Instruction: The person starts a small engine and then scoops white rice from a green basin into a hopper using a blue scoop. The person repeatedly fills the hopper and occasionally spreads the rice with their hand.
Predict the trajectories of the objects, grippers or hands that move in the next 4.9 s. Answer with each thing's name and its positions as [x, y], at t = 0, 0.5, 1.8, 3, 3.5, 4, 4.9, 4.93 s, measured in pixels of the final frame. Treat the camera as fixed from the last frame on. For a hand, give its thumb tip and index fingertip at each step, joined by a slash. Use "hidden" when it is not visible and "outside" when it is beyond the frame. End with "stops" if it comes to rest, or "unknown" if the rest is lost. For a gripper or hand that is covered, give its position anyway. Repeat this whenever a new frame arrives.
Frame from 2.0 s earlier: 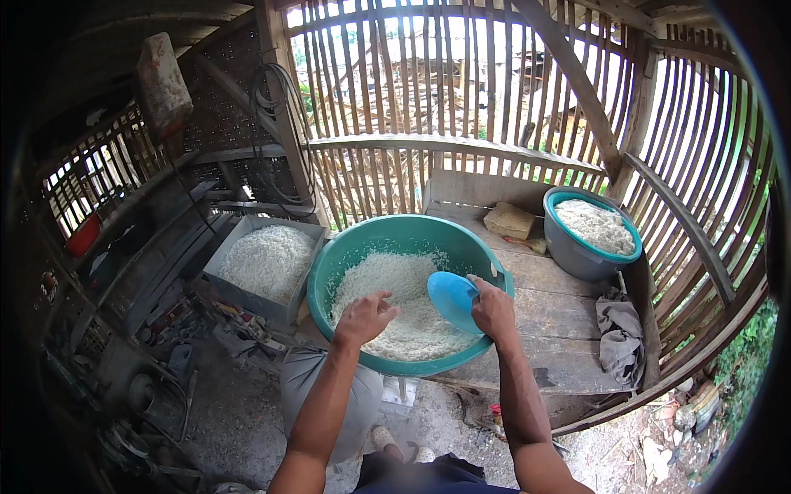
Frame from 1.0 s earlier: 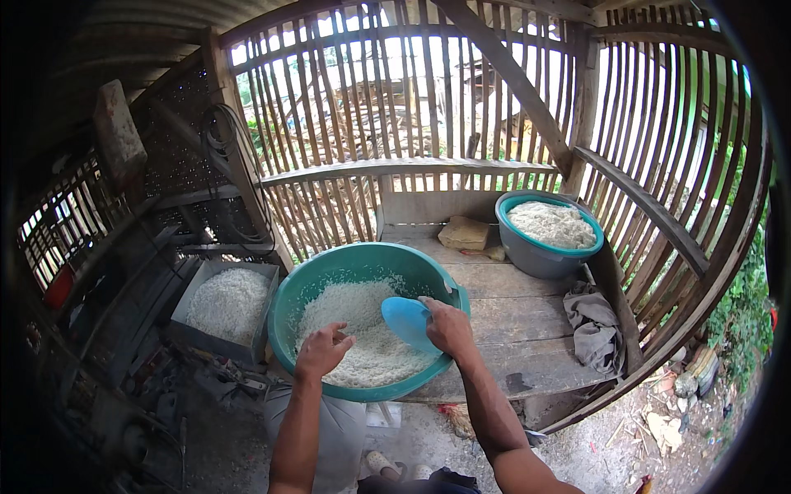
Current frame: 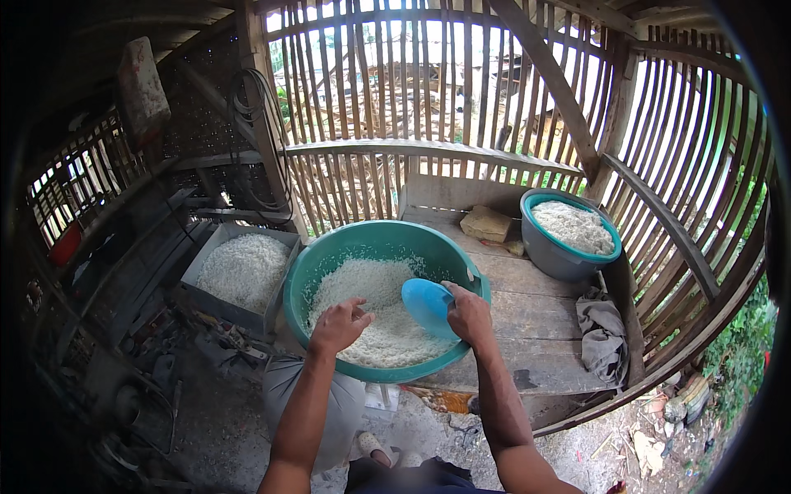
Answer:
blue plastic scoop bowl: [429, 305] [429, 305] [438, 243] [333, 302] [412, 314] [400, 310] [266, 200] [259, 198]
left hand: [372, 317]/[361, 301] [373, 317]/[361, 301] [381, 317]/[371, 299] [366, 333]/[365, 323] [361, 341]/[359, 337] [345, 329]/[342, 319] [274, 326]/[271, 320] [275, 328]/[271, 323]
right hand: [454, 302]/[446, 283] [456, 303]/[447, 284] [453, 256]/[453, 241] [358, 299]/[341, 288] [426, 298]/[419, 303] [409, 310]/[407, 308] [291, 191]/[279, 178] [282, 186]/[268, 172]

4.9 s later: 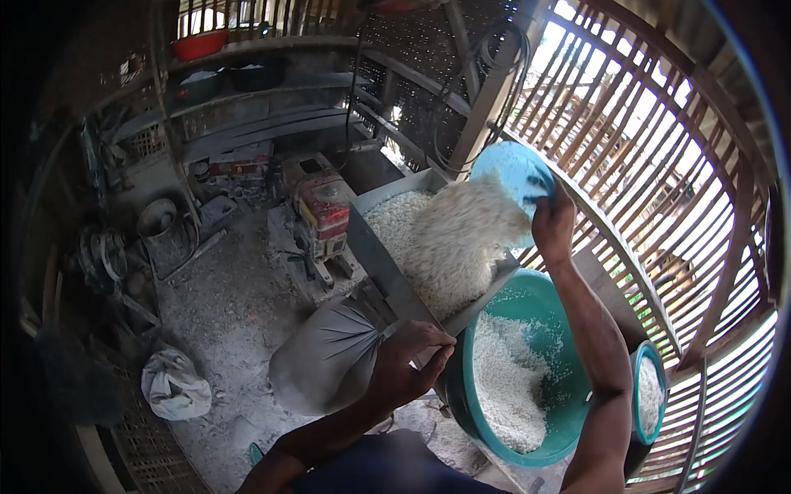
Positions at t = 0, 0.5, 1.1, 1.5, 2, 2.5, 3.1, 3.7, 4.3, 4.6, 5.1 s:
blue plastic scoop bowl: [513, 188] [538, 201] [516, 395] [514, 403] [514, 403] [514, 403] [514, 403] [514, 403] [507, 398] [520, 385] [552, 385]
left hand: [451, 350]/[452, 343] [460, 406]/[462, 399] [384, 333]/[381, 321] [379, 287]/[372, 283] [378, 283]/[374, 286] [379, 271]/[374, 277] [379, 272]/[375, 275] [378, 282]/[380, 282] [415, 366]/[409, 368] [507, 386]/[506, 382] [516, 394]/[499, 391]
right hand: [542, 198]/[537, 169] [571, 213]/[569, 190] [514, 410]/[528, 380] [534, 390]/[541, 377] [539, 391]/[541, 385] [540, 393]/[543, 387] [540, 392]/[541, 389] [540, 392]/[539, 390] [493, 429]/[516, 381] [523, 404]/[532, 376] [571, 381]/[569, 370]

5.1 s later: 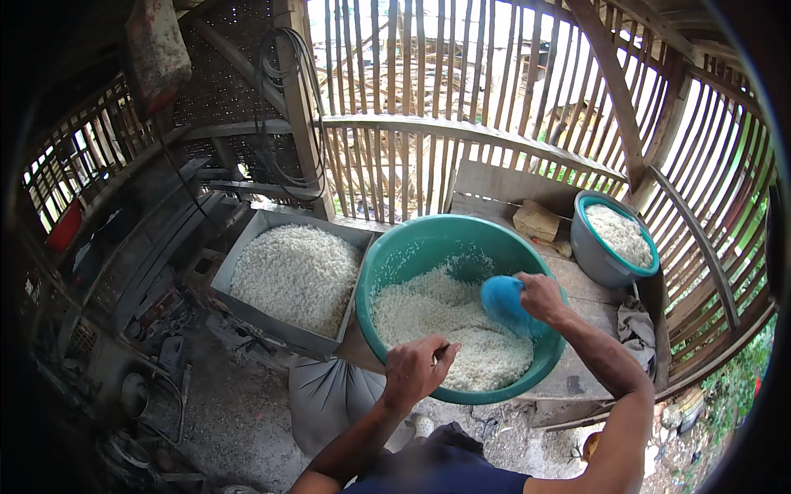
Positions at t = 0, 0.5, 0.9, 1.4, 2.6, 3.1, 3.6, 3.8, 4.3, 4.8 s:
blue plastic scoop bowl: [509, 304] [473, 318] [512, 320] [440, 317] [313, 177] [337, 174] [497, 351] [490, 344] [493, 337] [488, 336]
left hand: [459, 346]/[444, 352] [443, 341]/[437, 343] [442, 344]/[434, 354] [441, 339]/[434, 346] [452, 325]/[442, 335] [454, 324]/[444, 335] [464, 329]/[452, 335] [460, 314]/[450, 317] [451, 321]/[442, 315] [449, 320]/[439, 317]
right hand: [525, 288]/[516, 279] [498, 306]/[485, 295] [530, 297]/[521, 295] [453, 320]/[451, 322] [331, 159]/[316, 141] [359, 151]/[350, 136] [520, 329]/[505, 315] [513, 329]/[501, 314] [508, 331]/[512, 312] [503, 332]/[507, 315]

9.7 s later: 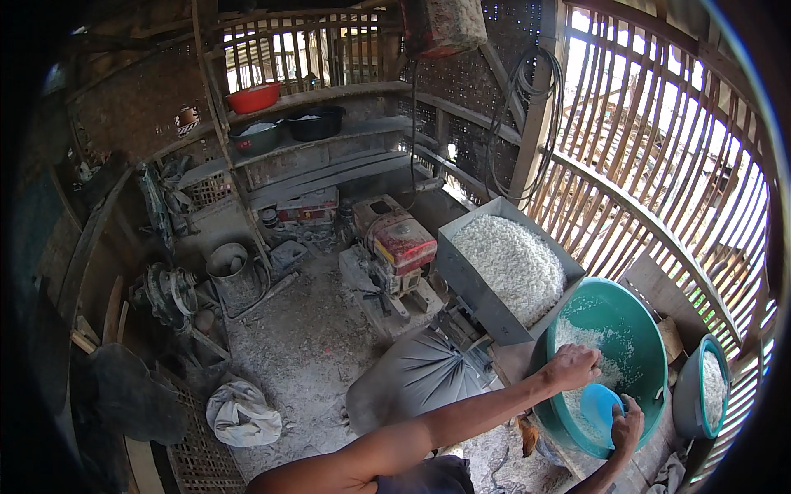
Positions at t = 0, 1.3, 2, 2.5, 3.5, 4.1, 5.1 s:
blue plastic scoop bowl: [601, 409] [599, 408] [605, 356] [601, 390] [612, 355] [564, 199] [611, 408]
left hand: [597, 373]/[591, 364] [595, 374]/[588, 367] [584, 368]/[576, 368] [581, 372]/[574, 373] [587, 363]/[579, 363] [589, 359]/[581, 358] [589, 369]/[580, 369]
right hand: [618, 409]/[626, 398] [614, 411]/[621, 397] [618, 365]/[619, 358] [616, 389]/[609, 387] [621, 357]/[615, 352] [588, 204]/[579, 178] [636, 409]/[632, 383]

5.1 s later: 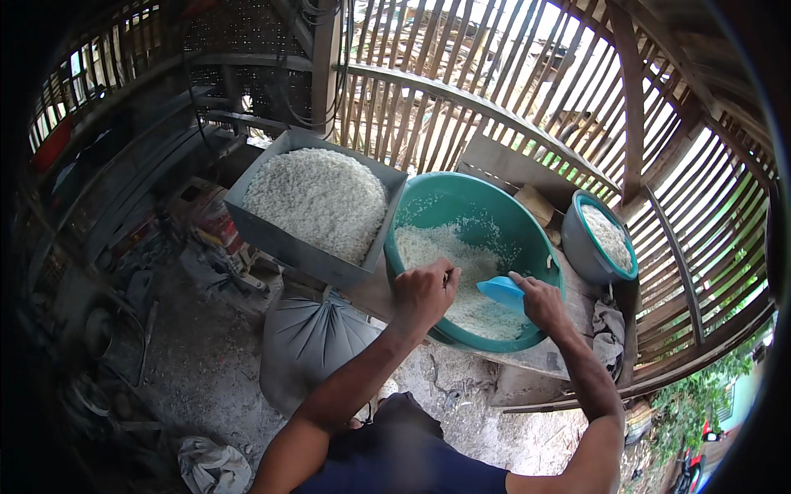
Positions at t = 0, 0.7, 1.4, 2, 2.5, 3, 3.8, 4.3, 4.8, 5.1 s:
blue plastic scoop bowl: [503, 294] [508, 271] [523, 278] [514, 278] [512, 277] [509, 279] stops
left hand: [457, 270]/[447, 274] [473, 276]/[464, 273] [475, 278]/[465, 276] [474, 274]/[465, 270] [471, 271]/[461, 267] [466, 275]/[457, 271] [461, 276]/[457, 225] [460, 272]/[455, 267] [465, 278]/[447, 275] [459, 274]/[444, 277]
right hand: [533, 286]/[514, 264] [535, 267]/[528, 250] [546, 277]/[540, 268] [538, 271]/[534, 269] [538, 269]/[534, 265] [533, 275]/[529, 265] stops

